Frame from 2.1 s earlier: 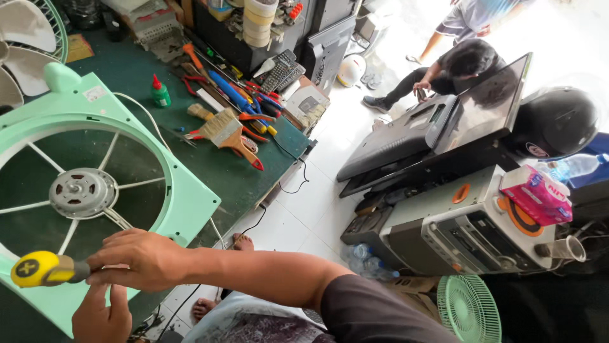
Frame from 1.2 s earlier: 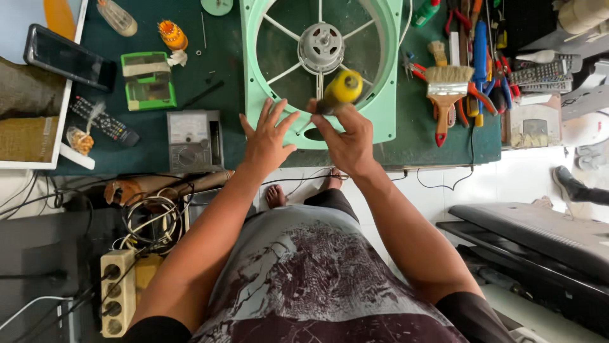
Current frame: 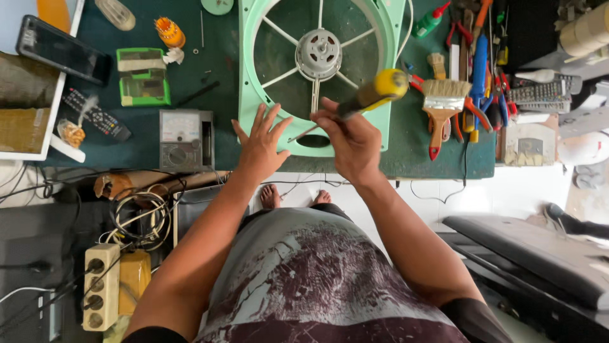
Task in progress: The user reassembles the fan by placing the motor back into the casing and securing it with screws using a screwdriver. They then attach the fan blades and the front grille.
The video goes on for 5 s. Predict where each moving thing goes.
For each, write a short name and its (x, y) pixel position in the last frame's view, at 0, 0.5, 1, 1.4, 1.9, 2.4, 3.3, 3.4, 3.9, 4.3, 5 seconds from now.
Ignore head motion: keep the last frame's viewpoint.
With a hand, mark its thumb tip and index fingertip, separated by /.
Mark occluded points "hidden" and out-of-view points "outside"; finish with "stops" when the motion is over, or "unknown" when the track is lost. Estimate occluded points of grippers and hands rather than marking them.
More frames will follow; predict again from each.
yellow and black screwdriver: (358, 102) (494, 136) (484, 156) (461, 155) (425, 136) (447, 129) (436, 121) (454, 126) (462, 119) stops
left hand: (289, 161)/(292, 128) (337, 159)/(342, 144) (360, 175)/(373, 149) (359, 173)/(372, 149) (398, 152)/(397, 148) (400, 151)/(386, 158) (411, 148)/(398, 151) (413, 147)/(402, 148) (423, 147)/(420, 139) (430, 146)/(429, 138) (423, 147)/(416, 143)
right hand: (322, 127)/(325, 109) (437, 137)/(443, 130) (446, 153)/(451, 148) (429, 153)/(433, 149) (425, 151)/(432, 139) (516, 147)/(492, 136) (499, 123)/(455, 127) (527, 128)/(471, 129) (518, 128)/(489, 120) (513, 111)/(469, 105) (542, 126)/(494, 120)

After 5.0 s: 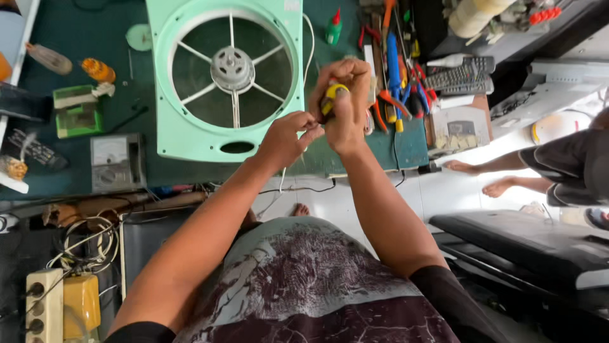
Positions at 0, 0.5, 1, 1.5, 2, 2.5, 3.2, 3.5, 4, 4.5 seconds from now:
yellow and black screwdriver: (331, 101) (320, 98) (325, 119) (321, 112) (321, 108) (315, 107) (339, 91) (335, 100) (333, 103) (339, 114)
left hand: (321, 135)/(318, 132) (312, 126)/(313, 119) (318, 139)/(316, 141) (315, 140)/(313, 141) (312, 138)/(311, 138) (305, 139)/(305, 141) (292, 158)/(296, 124) (286, 161)/(296, 135) (277, 152)/(296, 131) (274, 153)/(296, 130)
right hand: (352, 91)/(330, 95) (311, 120)/(308, 106) (310, 136)/(316, 132) (307, 137)/(316, 138) (306, 139)/(312, 131) (302, 136)/(310, 140) (312, 125)/(316, 111) (312, 134)/(316, 119) (312, 129)/(313, 114) (313, 129)/(316, 120)

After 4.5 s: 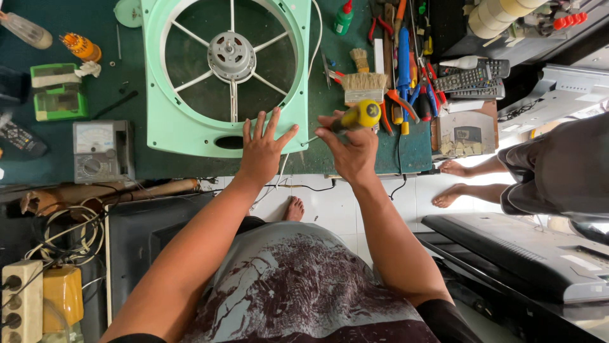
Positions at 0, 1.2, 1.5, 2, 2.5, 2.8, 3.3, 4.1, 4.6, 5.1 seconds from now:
yellow and black screwdriver: (348, 121) (349, 115) (352, 101) (364, 103) (359, 101) (356, 104) (361, 98) (365, 102) (364, 108) (374, 119)
mint green fan casing with motor: (230, 59) (230, 59) (230, 59) (222, 59) (216, 56) (207, 55) (182, 50) (201, 56) stops
left hand: (274, 153)/(298, 131) (284, 157)/(303, 129) (287, 162)/(296, 133) (163, 135)/(151, 137) (161, 142)/(164, 145) (166, 145)/(172, 150) (168, 153)/(175, 148) (172, 163)/(171, 149) (176, 160)/(174, 147) (164, 164)/(155, 151)
right hand: (320, 135)/(323, 126) (320, 134)/(326, 130) (321, 128)/(329, 124) (337, 129)/(344, 115) (332, 119)/(337, 107) (327, 115)/(330, 103) (331, 107)/(336, 101) (333, 115)/(339, 106) (334, 114)/(344, 108) (322, 118)/(331, 109)

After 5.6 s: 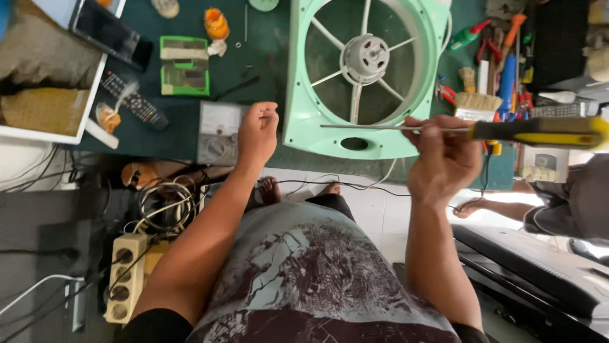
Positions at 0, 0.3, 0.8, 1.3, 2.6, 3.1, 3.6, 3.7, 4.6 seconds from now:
yellow and black screwdriver: (490, 131) (392, 145) (347, 143) (304, 146) (283, 119) (286, 122) (270, 120) (256, 117) (274, 101)
left hand: (279, 125)/(276, 115) (288, 157)/(280, 134) (289, 154)/(281, 132) (288, 152)/(287, 130) (277, 142)/(279, 132) (289, 143)/(284, 145) (274, 144)/(269, 150) (264, 143)/(260, 148) (274, 139)/(280, 123)
right hand: (430, 132)/(440, 128) (344, 150)/(349, 146) (311, 147)/(314, 141) (298, 152)/(297, 142) (301, 123)/(284, 102) (306, 106)/(279, 117) (304, 140)/(288, 116) (305, 116)/(274, 119) (296, 105)/(276, 101)

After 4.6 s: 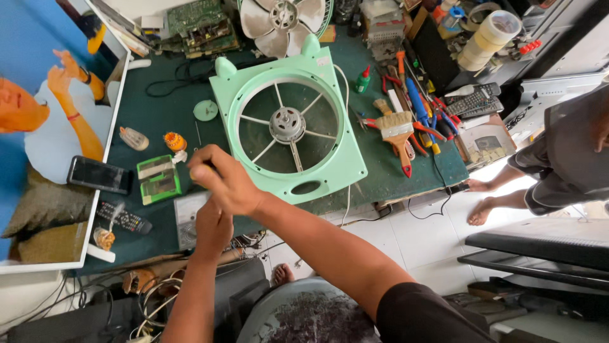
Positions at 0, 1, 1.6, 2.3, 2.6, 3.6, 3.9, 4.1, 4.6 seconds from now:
yellow and black screwdriver: (205, 178) (200, 175) (210, 185) (213, 175) (215, 180) (217, 176) (223, 177) (216, 173) (221, 179)
left hand: (226, 208)/(230, 194) (233, 196)/(230, 203) (231, 210)/(232, 196) (231, 203)/(235, 192) (231, 204)/(233, 197) (232, 202)/(236, 203) (232, 195)/(235, 202) (239, 210)/(229, 195) (242, 204)/(245, 207)
right hand: (198, 173)/(189, 176) (177, 201)/(164, 186) (197, 174)/(183, 186) (200, 178)/(196, 175) (204, 178)/(199, 176) (220, 199)/(221, 193) (218, 201)/(225, 193) (218, 197)/(218, 192) (214, 202)/(217, 196)

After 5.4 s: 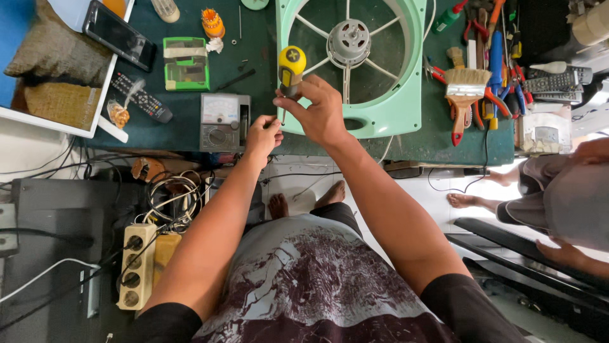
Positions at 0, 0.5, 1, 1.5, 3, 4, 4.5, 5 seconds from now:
yellow and black screwdriver: (289, 81) (283, 75) (290, 79) (288, 73) (296, 72) (276, 88) (279, 77) (283, 87)
left hand: (283, 122)/(281, 121) (283, 122)/(281, 120) (282, 122)/(281, 120) (283, 121)/(282, 121) (283, 121)/(280, 120) (275, 132)/(272, 123) (276, 133)/(274, 122) (283, 124)/(278, 122)

